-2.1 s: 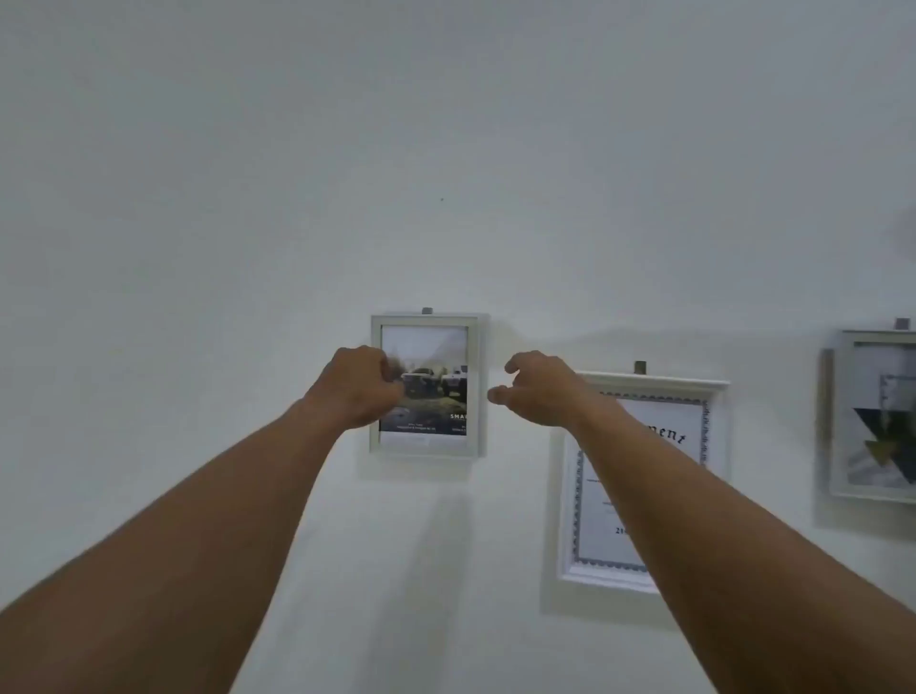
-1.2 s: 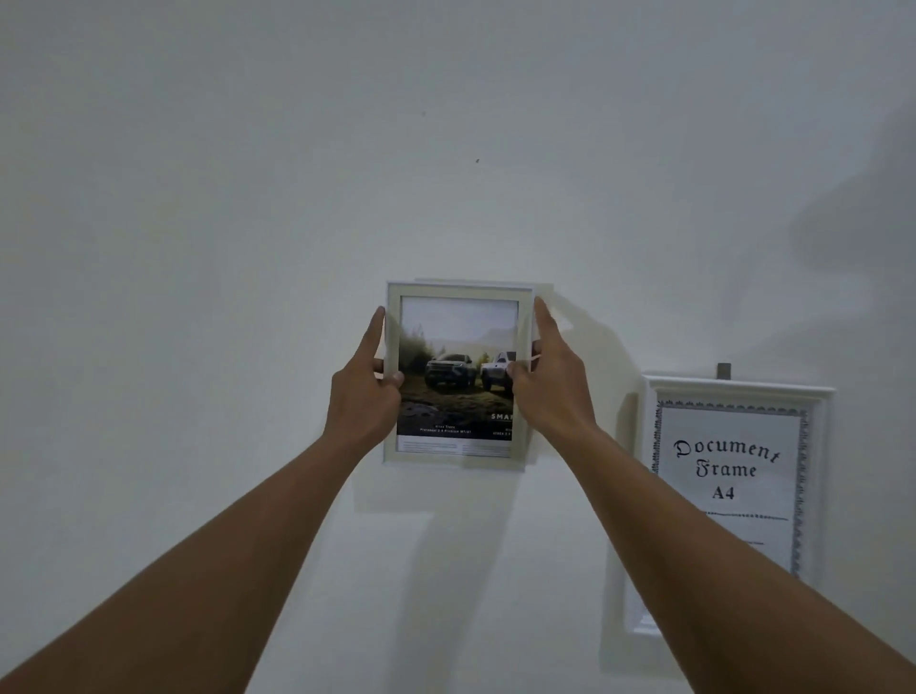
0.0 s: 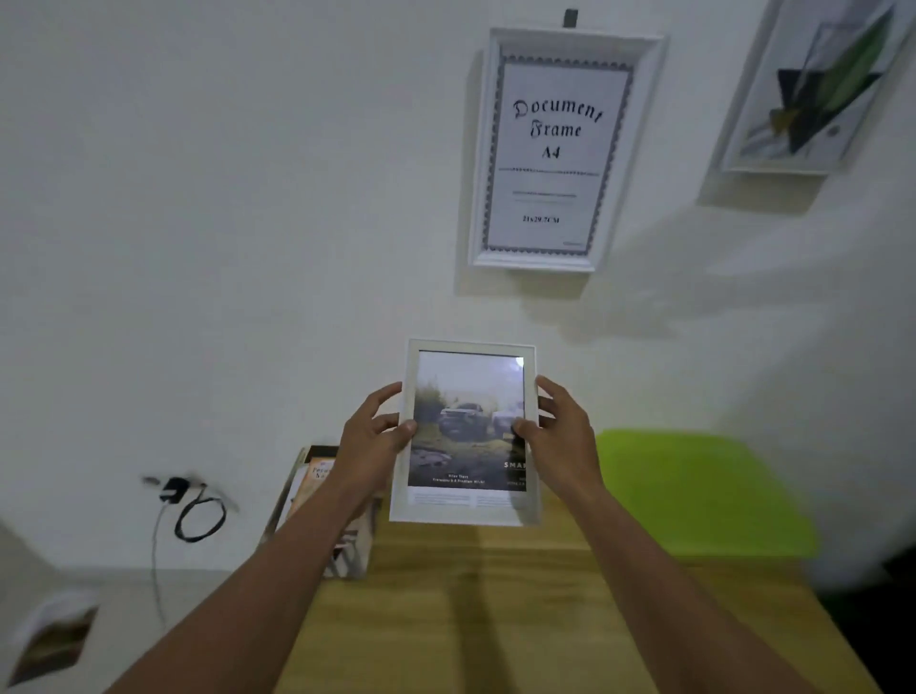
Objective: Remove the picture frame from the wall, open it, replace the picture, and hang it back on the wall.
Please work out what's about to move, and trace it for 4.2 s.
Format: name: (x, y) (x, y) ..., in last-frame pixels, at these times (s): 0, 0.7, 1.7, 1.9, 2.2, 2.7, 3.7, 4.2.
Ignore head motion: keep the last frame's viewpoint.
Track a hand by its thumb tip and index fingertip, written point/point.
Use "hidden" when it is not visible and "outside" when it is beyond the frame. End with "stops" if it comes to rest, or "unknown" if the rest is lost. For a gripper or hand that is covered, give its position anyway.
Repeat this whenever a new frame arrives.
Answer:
small white-grey picture frame: (467, 431) (477, 529) (496, 532) (493, 551) (491, 570) (488, 578) (487, 586) (487, 586)
brown backing board: hidden hidden (492, 529) (489, 551) (490, 570) (487, 578) (486, 586) (486, 586)
car picture print: (467, 429) (478, 529) hidden hidden hidden hidden hidden hidden
left hand: (411, 430)/(407, 387) (444, 547)/(441, 491) (505, 569)/(492, 514) (458, 567)/(462, 519) (451, 582)/(439, 552) (456, 587)/(438, 549) (452, 655)/(434, 569) (450, 658)/(435, 567)
right hand: (522, 422)/(535, 380) (510, 544)/(521, 515) (508, 516)/(519, 471) (526, 541)/(531, 496) (540, 561)/(541, 521) (524, 577)/(543, 540) (503, 629)/(495, 595) (493, 657)/(485, 647)

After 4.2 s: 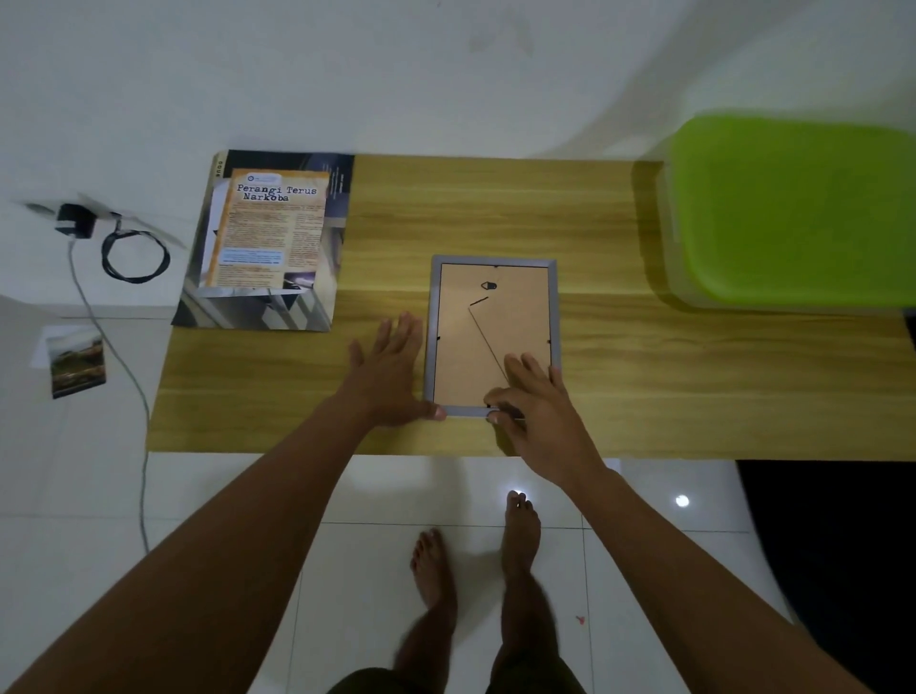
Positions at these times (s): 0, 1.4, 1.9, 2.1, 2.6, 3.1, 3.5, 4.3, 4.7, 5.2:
left hand: (445, 412)/(423, 316) (443, 395)/(425, 307) (442, 395)/(425, 307) (442, 395)/(425, 307) (443, 396)/(422, 304) (443, 398)/(430, 291) stops
right hand: (497, 412)/(487, 401) (447, 329)/(444, 323) (441, 329)/(444, 324) (438, 327)/(445, 324) (435, 332)/(444, 313) (502, 268)/(499, 262) (501, 256)/(500, 257) (498, 255)/(498, 260) (549, 340)/(551, 313) (552, 341)/(549, 330)

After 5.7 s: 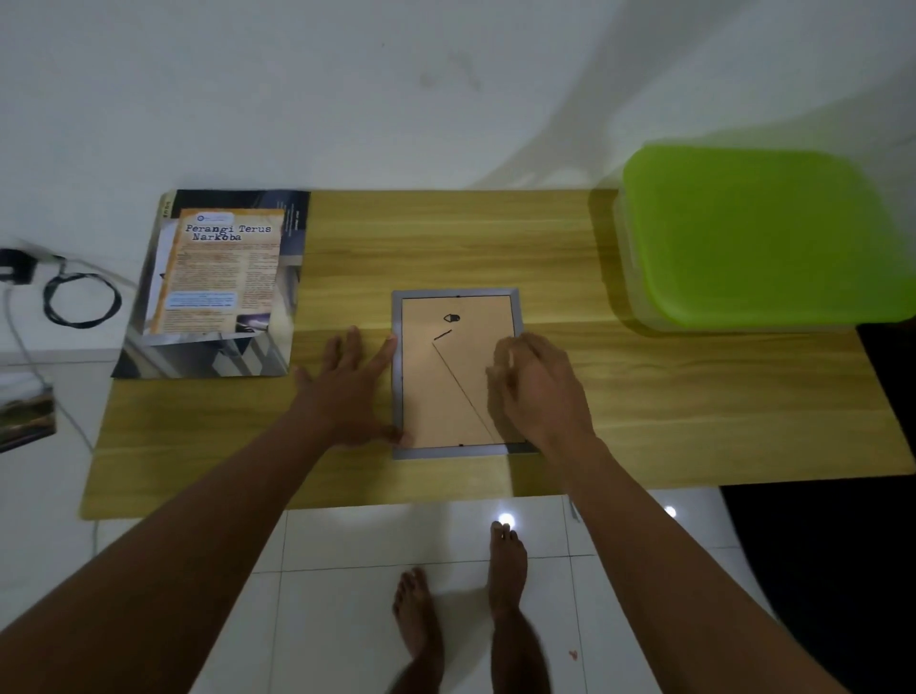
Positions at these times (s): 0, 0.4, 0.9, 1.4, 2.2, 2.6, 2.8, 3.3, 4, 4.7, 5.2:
brown backing board: (459, 371) (458, 370) (461, 350) (541, 287) (551, 263) (559, 262) stops
car picture print: hidden hidden (449, 371) (449, 371) (449, 371) (449, 371) (448, 369) (443, 365) (436, 349) (574, 397) (613, 410)
left hand: (411, 440)/(393, 333) (397, 426)/(391, 331) (393, 423)/(387, 330) (385, 426)/(383, 328) (386, 424)/(383, 328) (384, 417)/(381, 330) (410, 429)/(393, 333) (422, 392)/(398, 333) (430, 349)/(460, 318) (519, 396)/(533, 341) (585, 412)/(576, 389)
right hand: (504, 369)/(510, 367) (461, 373)/(480, 366) (460, 359)/(487, 340) (539, 285)/(567, 273) (535, 272)/(567, 258) (475, 333)/(501, 283) (452, 418)/(473, 330) (459, 403)/(471, 330) (453, 303)/(433, 321) (612, 410)/(642, 350) (657, 418)/(684, 366)

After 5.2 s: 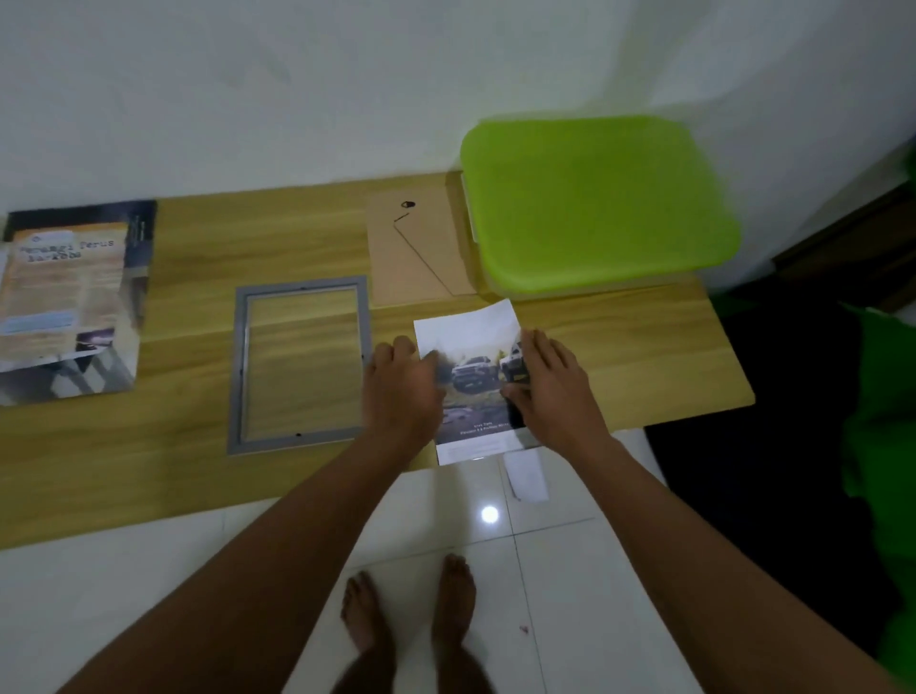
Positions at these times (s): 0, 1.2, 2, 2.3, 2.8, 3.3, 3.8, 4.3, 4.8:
orange flyer with blue-green reverse: (60, 291) (60, 291) (57, 294) (54, 293) (54, 293) (28, 260) (118, 284) (284, 369) (308, 374)
left hand: (437, 386)/(430, 365) (225, 349)/(203, 334) (17, 335)/outside (22, 336)/outside outside outside (52, 299)/(36, 268) (209, 381)/(208, 341) (266, 406)/(264, 361)
right hand: (508, 383)/(529, 330) (320, 331)/(314, 289) (70, 331)/(89, 296) (65, 331)/(71, 291) (62, 333)/(60, 310) outside (121, 275)/(106, 252) (301, 378)/(313, 328) (317, 393)/(327, 354)

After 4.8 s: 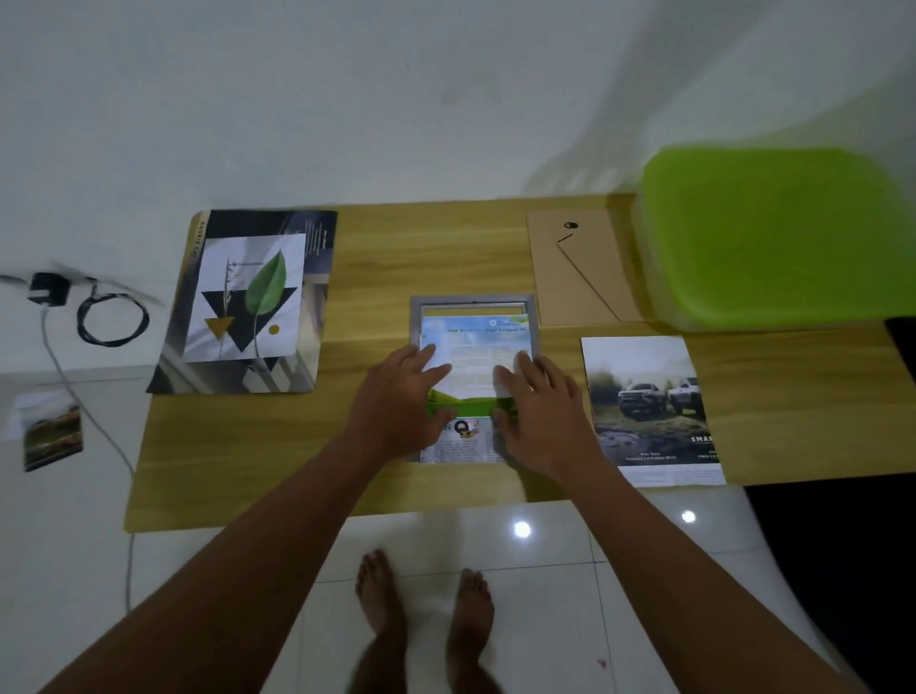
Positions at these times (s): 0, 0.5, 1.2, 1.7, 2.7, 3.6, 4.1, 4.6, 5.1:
brown backing board: (580, 266) (580, 266) (580, 266) (576, 266) (534, 271) (478, 383) (479, 372) stops
left hand: (450, 417)/(440, 372) (450, 405)/(442, 358) (416, 370)/(406, 340) (408, 379)/(403, 351) (407, 380)/(405, 344) (413, 387)/(408, 331) stops
right hand: (497, 409)/(503, 370) (497, 400)/(506, 355) (542, 310)/(559, 277) (578, 269)/(596, 270) (526, 263)/(569, 245) (472, 376)/(505, 362) (488, 372)/(507, 358) (469, 423)/(490, 361) (468, 396)/(500, 353)

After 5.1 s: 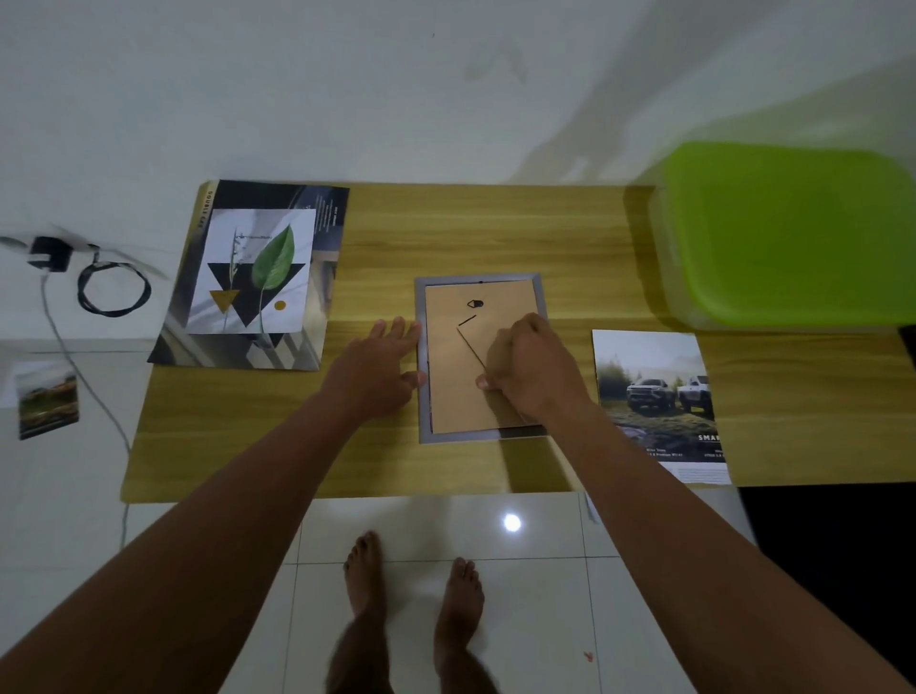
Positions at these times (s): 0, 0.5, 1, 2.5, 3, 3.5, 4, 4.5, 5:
left hand: (423, 369)/(416, 314) (424, 369)/(416, 313) (424, 368)/(419, 313) (427, 394)/(416, 317) stops
right hand: (476, 382)/(510, 340) (478, 366)/(514, 332) (484, 379)/(507, 334) (425, 355)/(477, 324) (431, 358)/(476, 327) (434, 349)/(478, 319) (479, 345)/(484, 273) (478, 350)/(483, 297) (485, 344)/(509, 280)

